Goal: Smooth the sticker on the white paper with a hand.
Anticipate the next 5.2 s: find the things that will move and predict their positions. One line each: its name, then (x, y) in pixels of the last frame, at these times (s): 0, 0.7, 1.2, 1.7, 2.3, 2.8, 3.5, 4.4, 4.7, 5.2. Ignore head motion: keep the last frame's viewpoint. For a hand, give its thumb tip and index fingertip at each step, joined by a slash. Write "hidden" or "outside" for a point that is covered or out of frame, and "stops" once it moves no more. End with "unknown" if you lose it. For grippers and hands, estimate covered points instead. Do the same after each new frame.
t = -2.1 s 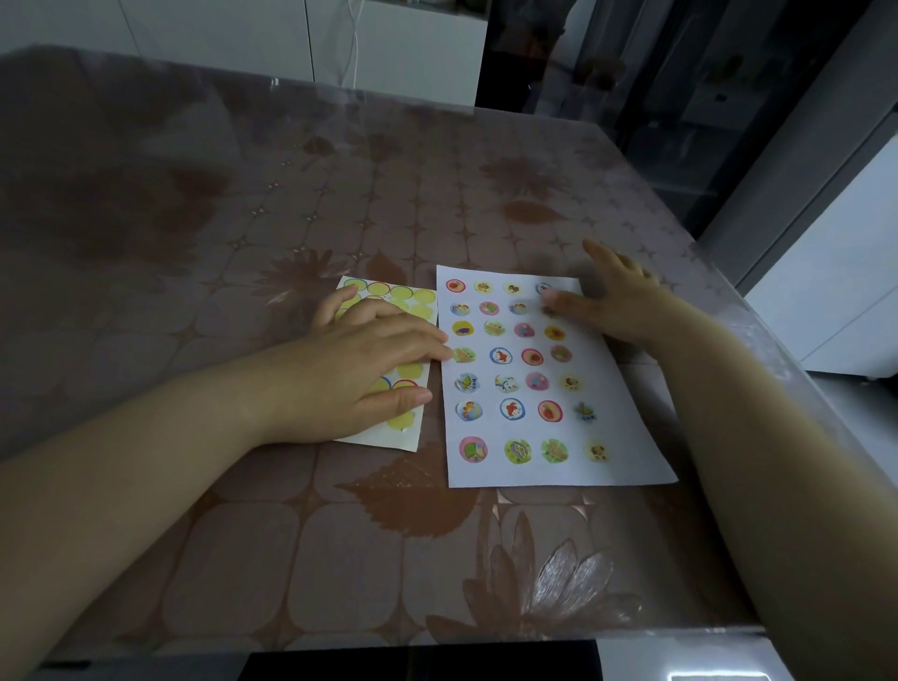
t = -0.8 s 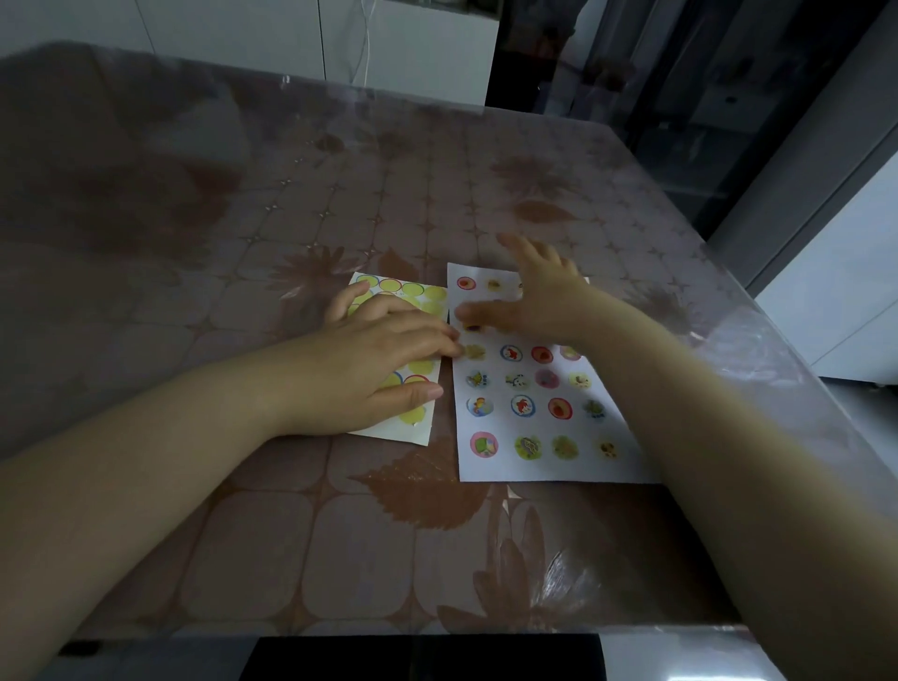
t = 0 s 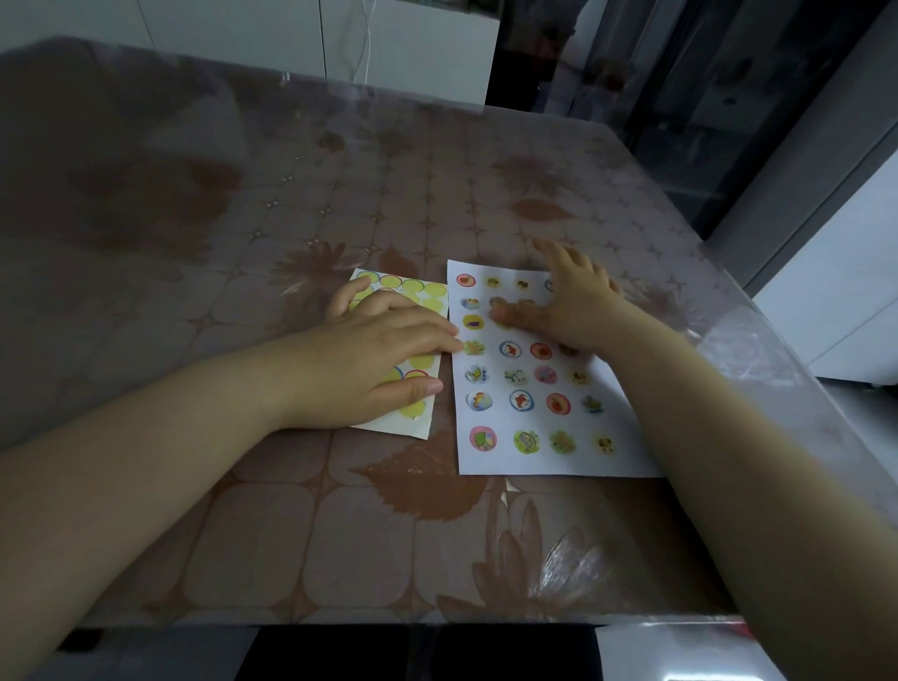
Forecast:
right hand: (487, 306)/(535, 232) (519, 322)/(562, 235) (549, 327)/(589, 246) (545, 310)/(587, 244) (521, 314)/(560, 243) (460, 339)/(491, 253) (503, 340)/(529, 239) (524, 341)/(559, 248) (529, 338)/(561, 248) (547, 335)/(576, 262)

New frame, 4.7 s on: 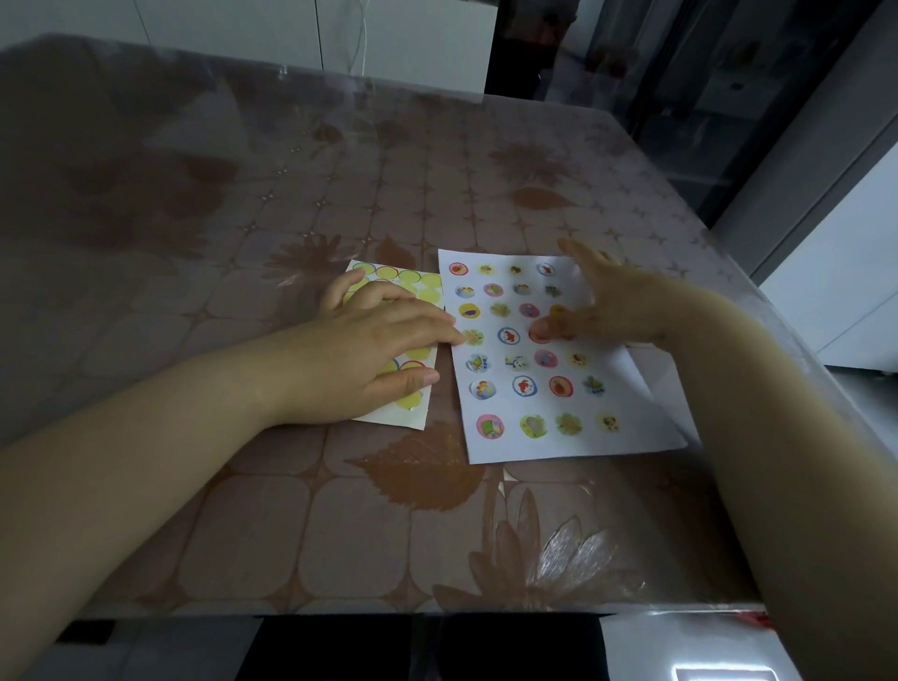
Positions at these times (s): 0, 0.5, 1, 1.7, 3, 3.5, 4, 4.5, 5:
left hand: (439, 372)/(471, 332) (441, 369)/(471, 333) (438, 367)/(467, 325) (439, 367)/(470, 327) (438, 365)/(465, 318) (439, 361)/(465, 322) (440, 363)/(463, 319) stops
right hand: (528, 327)/(560, 235) (545, 324)/(576, 249) (456, 356)/(475, 251) (460, 346)/(494, 245) (531, 362)/(535, 257) (553, 367)/(552, 275) (475, 379)/(471, 256) (462, 360)/(474, 247) (495, 369)/(491, 253)

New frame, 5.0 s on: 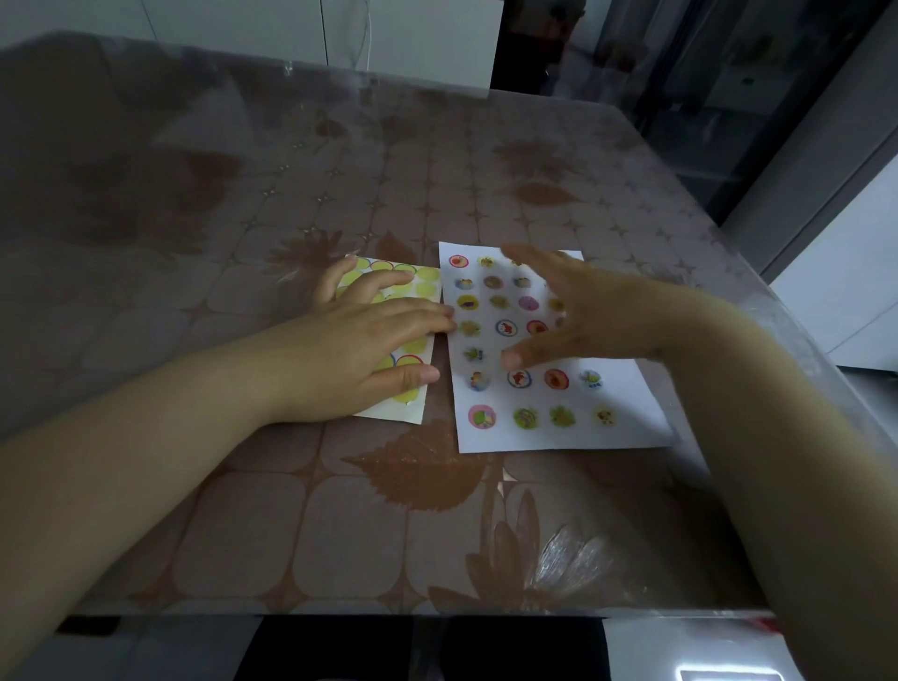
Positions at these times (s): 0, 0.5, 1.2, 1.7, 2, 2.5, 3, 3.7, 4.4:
right hand: (495, 368)/(493, 250) (512, 390)/(500, 261) (503, 364)/(494, 248) (502, 354)/(505, 250) (541, 375)/(527, 253) (556, 375)/(546, 261) (584, 400)/(555, 263) (557, 364)/(550, 274) (508, 377)/(492, 250)

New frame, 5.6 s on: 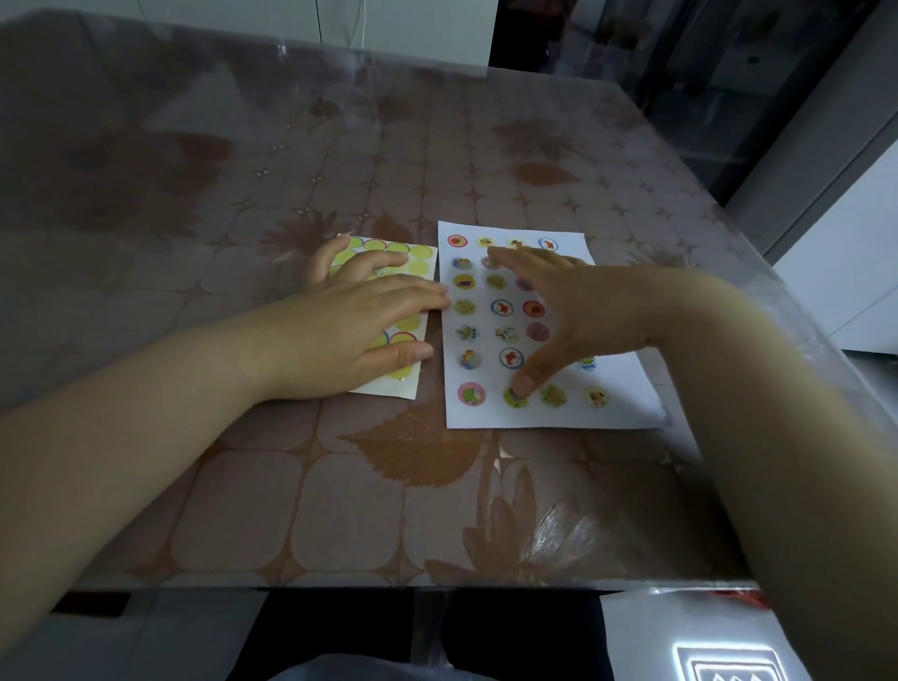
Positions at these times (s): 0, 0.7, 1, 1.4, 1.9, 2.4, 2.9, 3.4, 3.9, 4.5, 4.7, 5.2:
left hand: (432, 341)/(458, 292) (431, 343)/(456, 295) (432, 342)/(457, 293) (432, 341)/(457, 290) (434, 343)/(458, 292) (432, 344)/(458, 296) (432, 345)/(458, 295) (431, 343)/(454, 294) (430, 342)/(455, 289) (436, 322)/(460, 294) (435, 320)/(446, 297) (422, 305)/(423, 295)
right hand: (504, 399)/(480, 249) (542, 415)/(493, 259) (570, 396)/(513, 246) (511, 409)/(467, 252) (522, 408)/(470, 250) (578, 407)/(517, 268) (583, 390)/(541, 258) (592, 403)/(518, 258) (466, 360)/(457, 235) (531, 233)/(528, 174) (535, 250)/(527, 208) (518, 337)/(516, 238)

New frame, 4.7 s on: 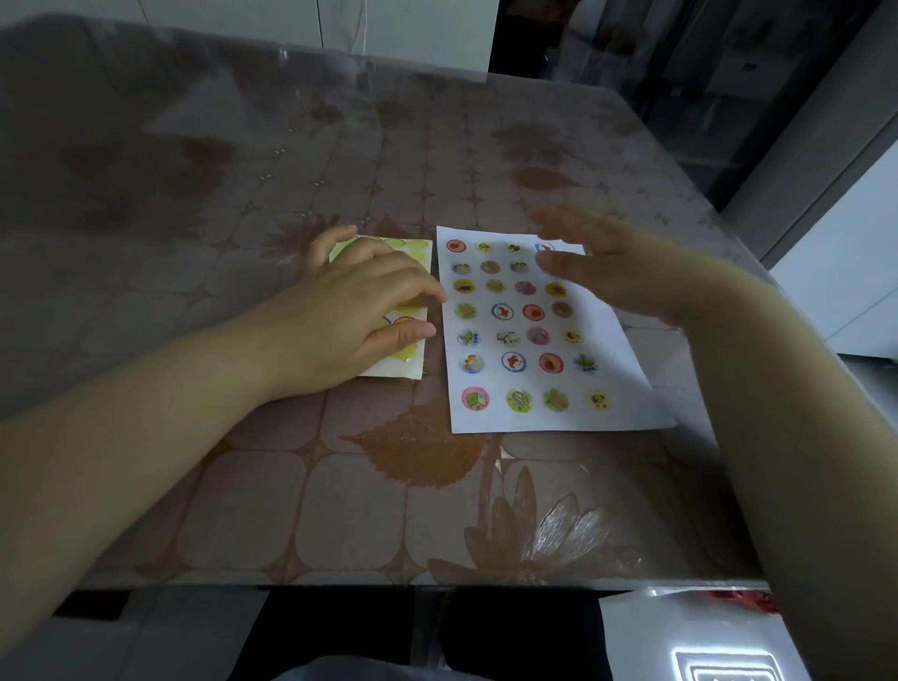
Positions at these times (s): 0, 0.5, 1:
left hand: (438, 324)/(448, 301) (425, 309)/(426, 299) (426, 319)/(437, 300)
right hand: (535, 255)/(528, 214) (519, 341)/(517, 243) (498, 331)/(499, 254)

